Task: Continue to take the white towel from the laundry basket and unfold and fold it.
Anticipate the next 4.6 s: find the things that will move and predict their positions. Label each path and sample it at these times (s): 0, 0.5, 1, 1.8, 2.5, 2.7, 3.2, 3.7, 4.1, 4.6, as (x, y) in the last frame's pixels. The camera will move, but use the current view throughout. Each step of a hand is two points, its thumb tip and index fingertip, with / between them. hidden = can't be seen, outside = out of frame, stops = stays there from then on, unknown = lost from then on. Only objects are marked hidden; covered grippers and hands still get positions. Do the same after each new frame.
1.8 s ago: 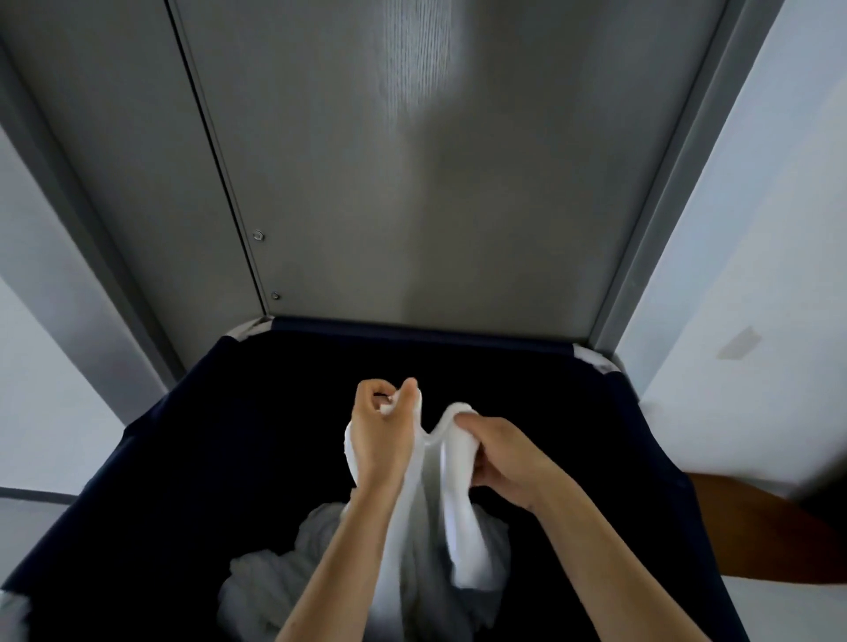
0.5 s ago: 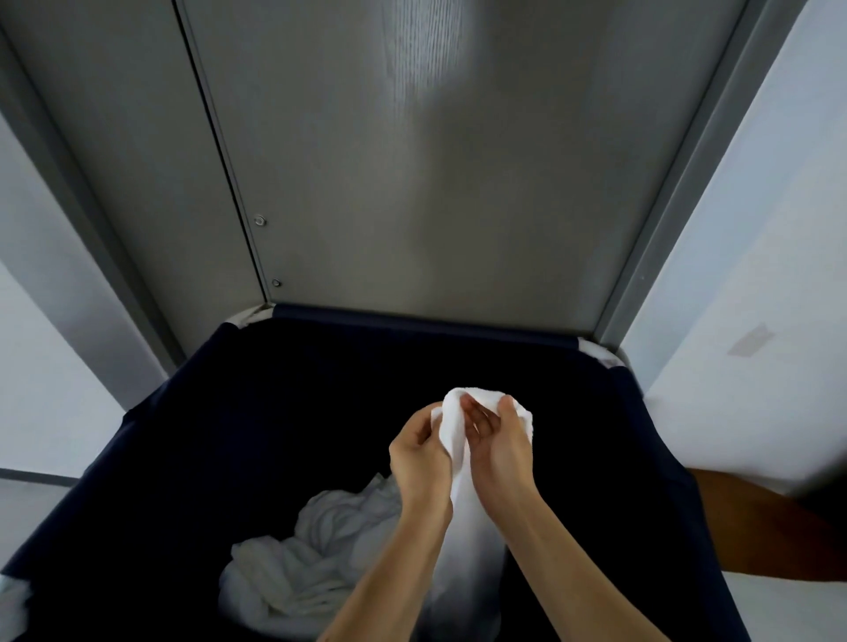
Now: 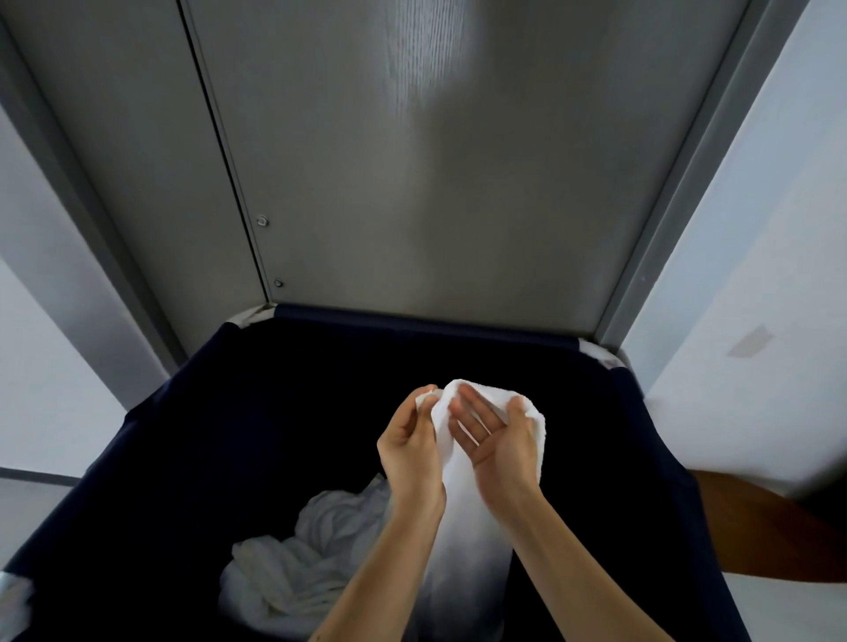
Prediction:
white towel: (470, 527) (468, 527) (446, 516) (448, 528) (445, 417) (449, 354) (437, 345) (408, 375) (413, 397) (405, 414)
left hand: (432, 399)/(437, 388) (438, 402)/(439, 388) (450, 389)/(460, 378) (457, 382)/(457, 413) (451, 247)/(436, 243) (458, 154)/(440, 154) (462, 129)/(439, 131) (458, 218)/(426, 210) (460, 226)/(427, 217) (457, 258)/(431, 252)
right hand: (512, 398)/(469, 392) (489, 399)/(453, 390) (440, 408)/(440, 398) (452, 412)/(447, 417) (452, 296)/(469, 312) (450, 236)/(464, 253) (444, 222)/(449, 213) (453, 266)/(439, 278) (434, 268)/(434, 251) (441, 297)/(427, 286)

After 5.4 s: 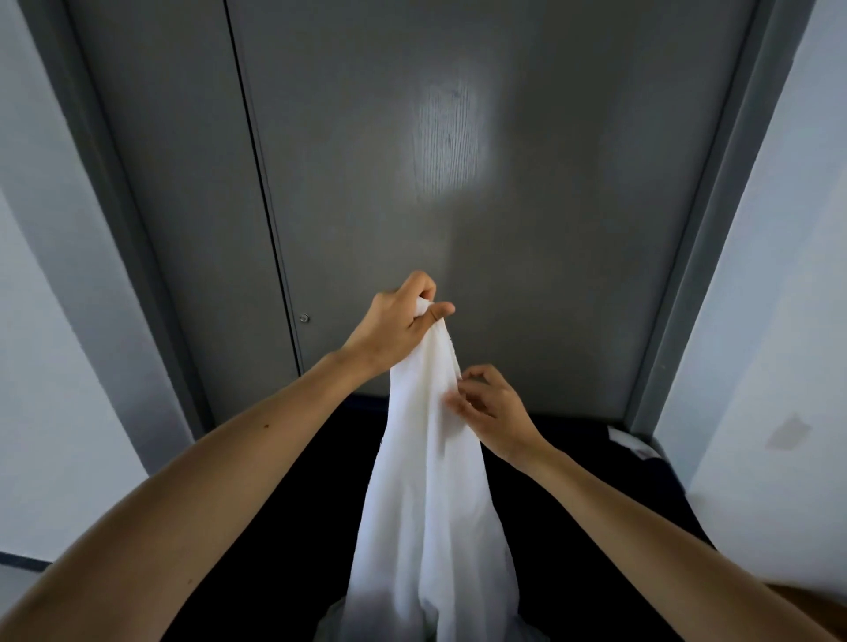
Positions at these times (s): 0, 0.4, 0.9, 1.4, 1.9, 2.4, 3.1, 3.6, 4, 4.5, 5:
white towel: (429, 496) (432, 502) (439, 486) (452, 522) (458, 517) (451, 493) (456, 514) (479, 513) (463, 485) (427, 484) (426, 510)
left hand: (448, 299)/(420, 303) (460, 297)/(437, 305) (399, 268)/(384, 282) (473, 433)/(460, 363) (464, 371)/(454, 379) (410, 320)/(420, 335) (472, 427)/(450, 367) (461, 378)/(466, 382) (420, 339)/(425, 347) (376, 366)/(374, 381) (376, 398)/(368, 403)
right hand: (445, 395)/(450, 415) (444, 430)/(470, 431) (481, 446)/(506, 462) (467, 402)/(463, 402) (473, 387)/(485, 403) (489, 394)/(523, 413) (480, 393)/(477, 393) (490, 405)/(508, 416) (520, 408)/(550, 422) (548, 425)/(549, 419) (527, 420)/(550, 437)

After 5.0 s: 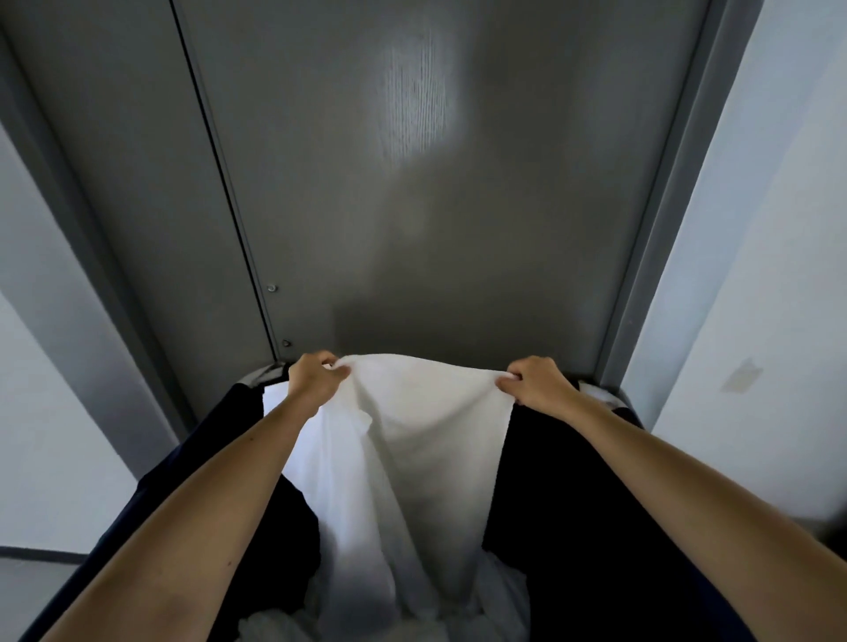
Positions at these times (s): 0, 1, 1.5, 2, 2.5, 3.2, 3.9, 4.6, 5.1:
white towel: (404, 470) (451, 497) (455, 508) (453, 503) (453, 450) (435, 480) (415, 470) (422, 450) (437, 453)
left hand: (349, 365)/(341, 371) (440, 381)/(437, 373) (454, 396)/(450, 381) (438, 388)/(445, 377) (434, 297)/(440, 291) (319, 366)/(329, 355) (309, 354)/(321, 344) (283, 337)/(293, 322) (302, 340)/(315, 327)
right hand: (500, 378)/(522, 393) (450, 387)/(444, 388) (455, 388)/(447, 393) (460, 396)/(450, 395) (484, 417)/(498, 405) (539, 385)/(543, 371) (546, 404)/(525, 392) (535, 335)/(524, 323) (552, 338)/(562, 345)

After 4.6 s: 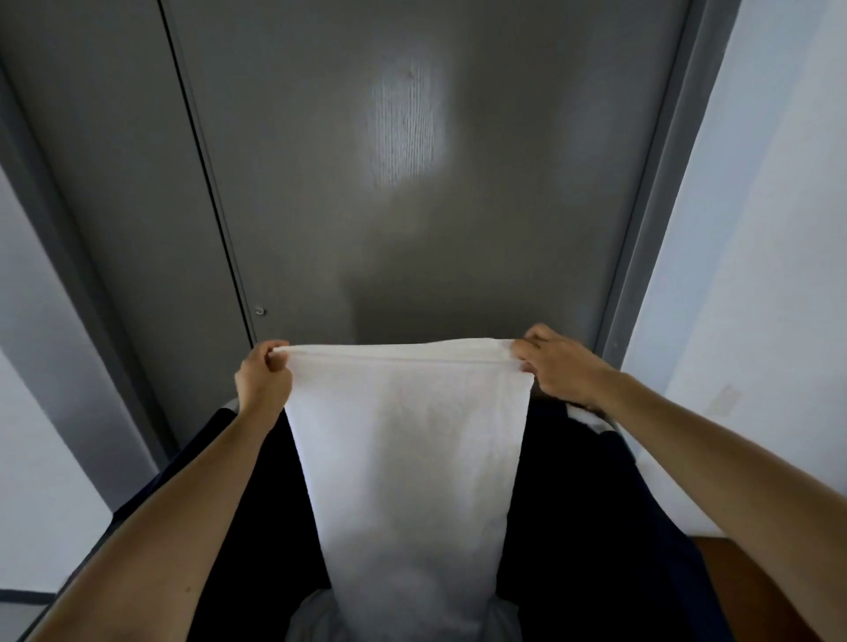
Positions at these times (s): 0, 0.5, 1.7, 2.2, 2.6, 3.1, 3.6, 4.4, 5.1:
white towel: (410, 477) (425, 480) (420, 477) (432, 409) (535, 249) outside outside outside hidden
left hand: (271, 362)/(282, 347) (290, 365)/(303, 352) (277, 337)/(290, 328) (279, 235)/(287, 226) outside outside outside outside unknown
right hand: (522, 360)/(511, 348) (538, 363)/(548, 370) (545, 332)/(553, 345) (581, 246)/(565, 250) outside/(801, 11) unknown

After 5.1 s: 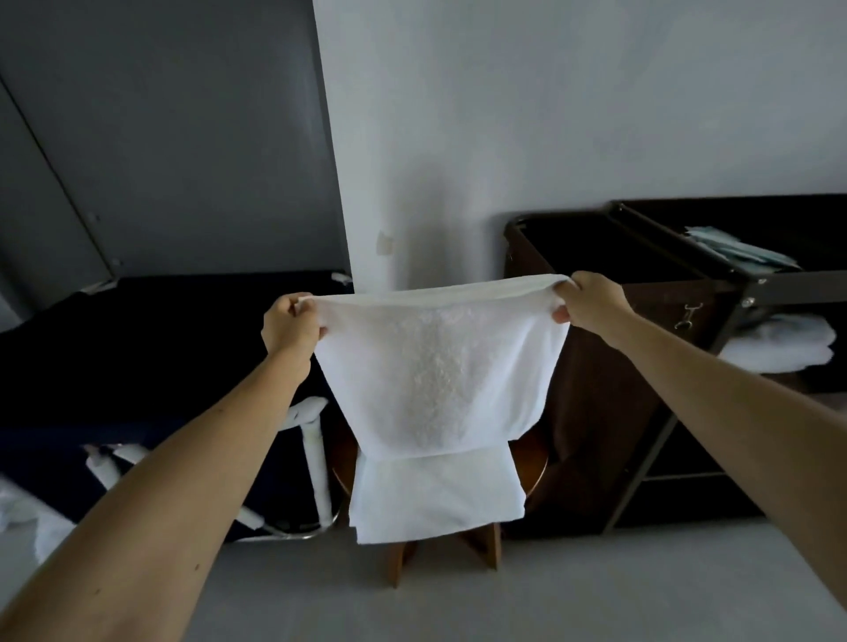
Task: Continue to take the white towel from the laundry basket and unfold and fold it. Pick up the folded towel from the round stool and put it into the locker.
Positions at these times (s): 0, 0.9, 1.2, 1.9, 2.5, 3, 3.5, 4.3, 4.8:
white towel: (437, 371) (456, 470) (449, 495) (459, 564) (455, 554) (454, 495) (468, 481) (501, 444) (512, 413)
stack of folded white towels: (437, 492) (437, 492) (437, 492) (437, 492) (437, 492) (375, 404) (366, 445) (393, 365) (343, 392)
left hand: (303, 300)/(311, 296) (324, 404)/(330, 402) (339, 391)/(341, 390) (378, 375)/(374, 378) (392, 408)/(385, 402) (413, 536)/(407, 484) (387, 567)/(404, 497) (414, 407)/(419, 387) (234, 361)/(236, 342)
right hand: (563, 285)/(565, 301) (550, 402)/(555, 419) (514, 379)/(522, 388) (490, 390)/(497, 392) (473, 411)/(475, 400) (470, 527)/(460, 482) (476, 562)/(463, 505) (440, 407)/(443, 401) (285, 356)/(289, 347)

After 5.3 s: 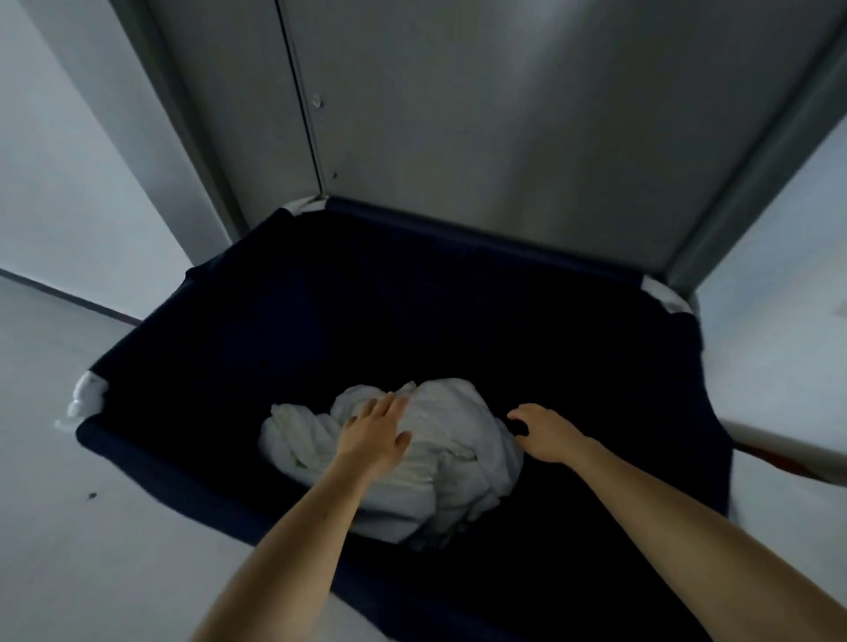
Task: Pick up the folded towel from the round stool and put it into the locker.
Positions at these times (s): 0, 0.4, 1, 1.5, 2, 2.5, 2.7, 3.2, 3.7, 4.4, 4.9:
white towel: (453, 437) (453, 437) (453, 437) (442, 437) (447, 425) (453, 366) (455, 338) (438, 309) (449, 282) (439, 263) (449, 283)
left hand: (411, 429)/(407, 391) (390, 388)/(384, 366) (381, 407)/(378, 413) (394, 421)/(391, 425) (401, 370)/(396, 367) (435, 304)/(425, 282) (454, 260)/(451, 243) (419, 166)/(406, 185) (453, 39)/(467, 64) (363, 23)/(370, 54) (341, 121)/(354, 127)
right hand: (511, 438)/(508, 423) (475, 407)/(476, 398) (423, 402)/(432, 396) (426, 410)/(425, 408) (425, 367)/(424, 372) (441, 281)/(443, 291) (460, 226)/(456, 241) (447, 131)/(445, 150) (469, 120)/(485, 126) (568, 98)/(558, 95) (598, 172)/(598, 166)

